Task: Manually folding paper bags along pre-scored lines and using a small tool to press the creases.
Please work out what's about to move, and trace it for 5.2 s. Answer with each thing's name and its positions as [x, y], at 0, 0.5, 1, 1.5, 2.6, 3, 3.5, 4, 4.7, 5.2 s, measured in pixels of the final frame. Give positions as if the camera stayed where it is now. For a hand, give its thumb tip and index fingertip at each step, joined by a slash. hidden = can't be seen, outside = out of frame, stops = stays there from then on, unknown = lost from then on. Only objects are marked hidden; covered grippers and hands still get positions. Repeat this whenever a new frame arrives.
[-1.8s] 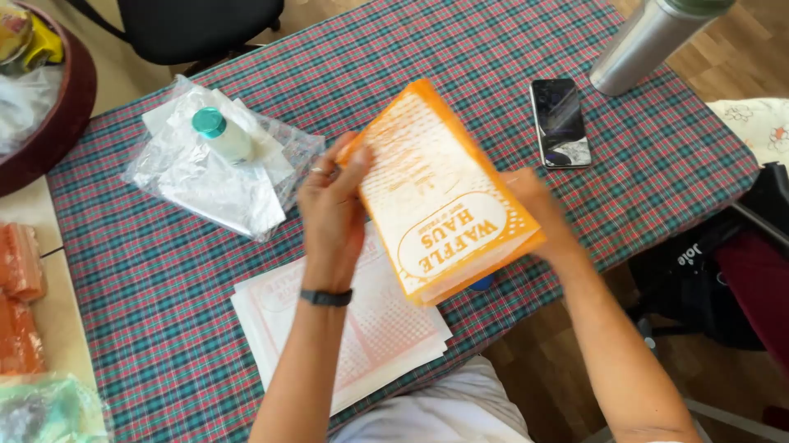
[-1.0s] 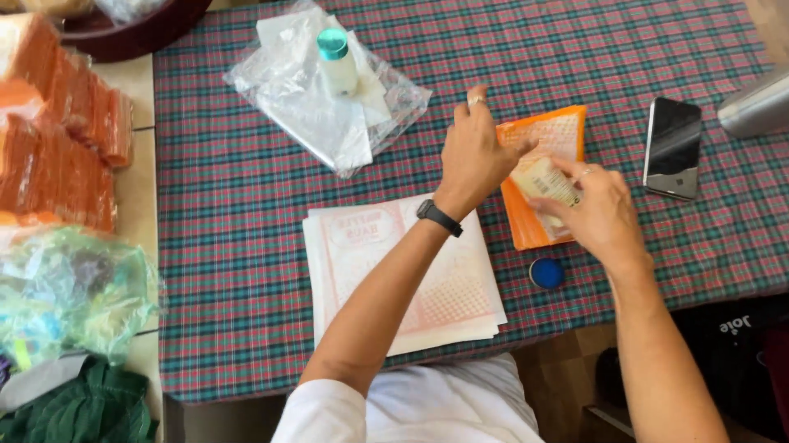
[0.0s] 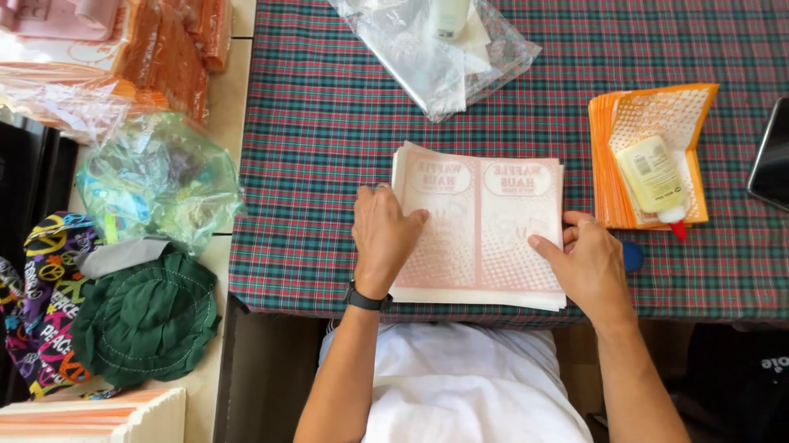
stack of flat printed paper sheets: [478, 229] [518, 183] [495, 196] [499, 201] [456, 231] stops
left hand: [425, 220]/[394, 204] [410, 206]/[371, 227] [425, 209]/[379, 170] [415, 209]/[393, 190] [423, 236]/[385, 197] [445, 305]/[442, 297] [445, 306]/[442, 298] [437, 299]/[431, 302] stops
right hand: [532, 240]/[565, 217] [559, 221]/[611, 175] [524, 210]/[548, 187] [523, 211]/[567, 169] [501, 252]/[514, 233] [506, 253]/[518, 233] [472, 300]/[468, 299] stops

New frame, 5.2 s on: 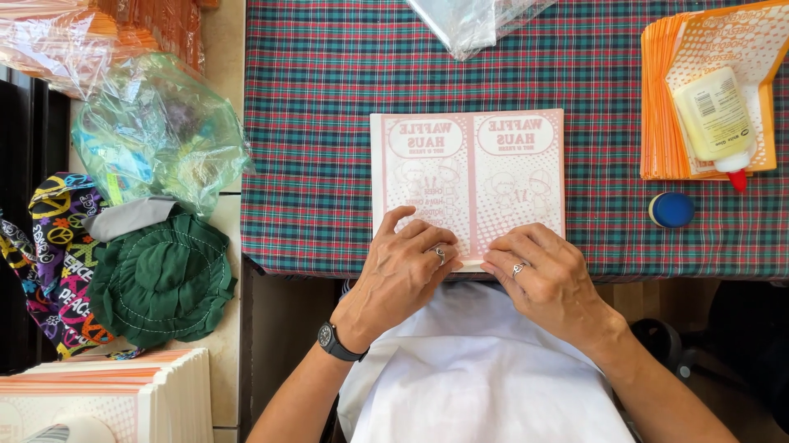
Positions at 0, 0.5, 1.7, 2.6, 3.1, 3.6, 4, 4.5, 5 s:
left hand: [457, 262]/[451, 261] [463, 262]/[453, 258] [402, 269]/[385, 262] [397, 247]/[380, 263] [398, 247]/[379, 254] [402, 255]/[387, 294] [416, 288]/[427, 254] [466, 302]/[463, 251] [470, 316]/[490, 249]
right hand: [488, 259]/[489, 260] [475, 260]/[472, 262] [469, 254]/[469, 263] [472, 243]/[470, 246] [466, 246]/[474, 245] [470, 248]/[472, 244] [501, 250]/[507, 246] [498, 250]/[503, 243] [529, 252]/[535, 249]

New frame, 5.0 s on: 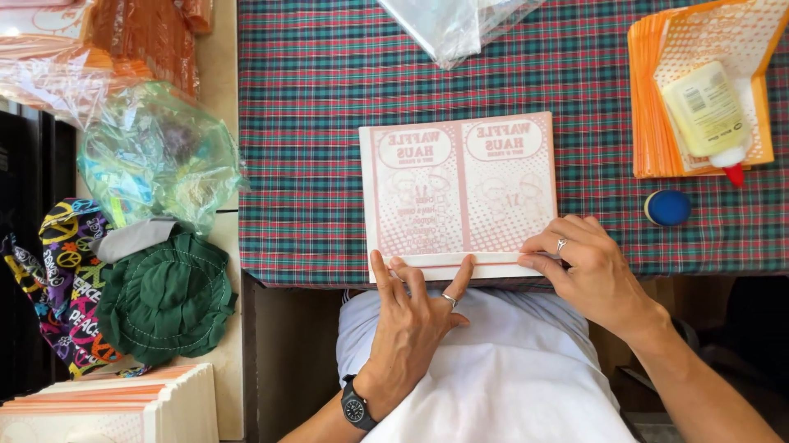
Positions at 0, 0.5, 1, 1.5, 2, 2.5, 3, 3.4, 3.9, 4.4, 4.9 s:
printed Waffle Haus bag sheet: [460, 193] [461, 191] [459, 193] [457, 191] [453, 191] [450, 194] [443, 192] [443, 196] [442, 197] [449, 195] [451, 194]
small round blue jar: [667, 207] [667, 207] [669, 210] [484, 263] [484, 265] [521, 262] [480, 264] [437, 271] [411, 263] [406, 269] [349, 260]
left hand: [467, 324]/[480, 257] [465, 324]/[482, 256] [461, 323]/[480, 256] [459, 312]/[473, 255] [425, 289]/[472, 255] [426, 292]/[470, 256] [432, 304]/[411, 262] [424, 291]/[403, 252] [426, 291]/[411, 256] [428, 284]/[411, 263] [361, 269]/[345, 253]
right hand: [521, 259]/[528, 256] [533, 257]/[544, 242] [631, 208]/[668, 207] [472, 277]/[476, 258] [472, 282]/[476, 262] [506, 281]/[509, 262] [467, 281]/[467, 263] [426, 289]/[425, 258] [402, 277]/[407, 246] [450, 279]/[444, 268] [454, 274]/[448, 271]

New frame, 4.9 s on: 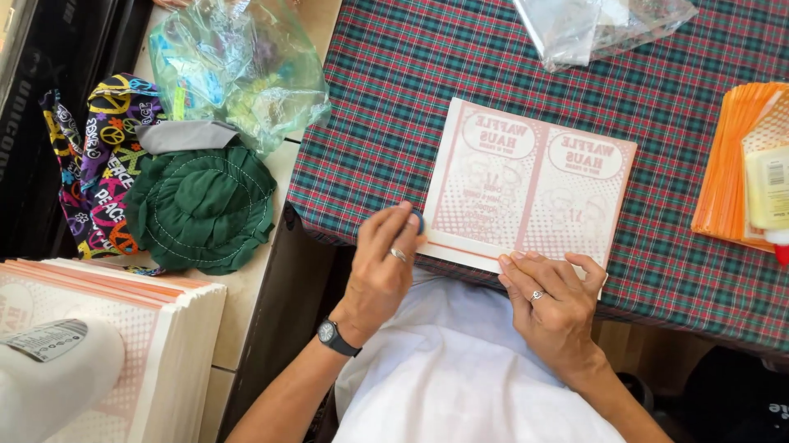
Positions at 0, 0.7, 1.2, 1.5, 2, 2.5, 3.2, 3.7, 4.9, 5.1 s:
small round blue jar: [413, 224] [459, 238] [421, 220] [494, 255] [494, 263] [502, 257] [610, 277] [635, 283] [692, 288] hidden
left hand: [420, 236]/[414, 216] [457, 267]/[464, 254] [426, 234]/[425, 221] [501, 267]/[507, 246] [480, 280]/[471, 249] [478, 275]/[480, 247] [480, 276]/[477, 247] [469, 245]/[471, 252] [440, 201]/[466, 193] [461, 231]/[473, 226]
right hand: [504, 268]/[501, 264] [507, 268]/[504, 263] [506, 271]/[503, 262] [513, 279]/[519, 253] [486, 270]/[504, 246] [484, 269]/[483, 251] [601, 275]/[612, 264] [622, 278]/[642, 266] [575, 231]/[559, 242] [594, 217]/[578, 229]

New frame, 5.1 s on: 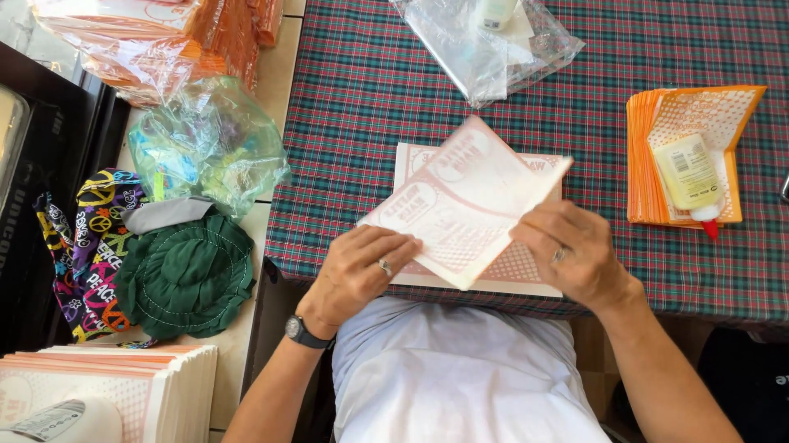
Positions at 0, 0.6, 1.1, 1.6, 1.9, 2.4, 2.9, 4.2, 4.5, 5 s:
printed Waffle Haus bag sheet: [466, 202] [471, 194] stops
left hand: [412, 256]/[423, 250] [461, 279]/[465, 283] [505, 272]/[493, 259] [508, 265]/[504, 264] [511, 262]/[506, 261] [511, 258]/[504, 258] [510, 259]/[506, 250] [421, 258]/[410, 257] [422, 252]/[409, 259] [419, 251]/[422, 253]
right hand: [522, 225]/[512, 237] [543, 263]/[534, 263] [528, 264]/[533, 268] [536, 273]/[537, 255] [536, 261]/[540, 265] [535, 261]/[542, 264] [534, 264]/[545, 257] [494, 292]/[487, 266] stops

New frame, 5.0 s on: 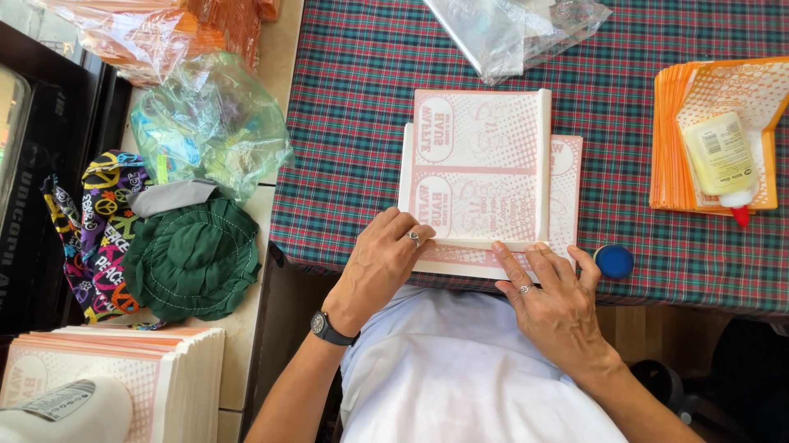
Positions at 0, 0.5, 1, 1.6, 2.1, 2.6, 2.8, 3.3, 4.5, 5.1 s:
small round blue jar: [613, 261] [613, 261] [613, 261] [613, 261] [613, 261] [613, 261] [613, 261] [613, 261] [418, 242] [399, 234]
left hand: [426, 234]/[428, 236] [431, 239]/[417, 241] [428, 235]/[413, 244] [427, 235]/[406, 248] [425, 233]/[409, 247] [433, 255]/[439, 247] [437, 271]/[460, 247] [451, 246]/[436, 252] [417, 262]/[429, 238] [400, 247]/[405, 219]
right hand: [499, 278]/[498, 247] [497, 281]/[491, 248] [494, 278]/[491, 246] [495, 278]/[492, 246] [496, 279]/[492, 246] [498, 285]/[493, 251] [495, 284]/[491, 251] [495, 280]/[494, 247] [496, 284]/[493, 254] [501, 283]/[518, 247]

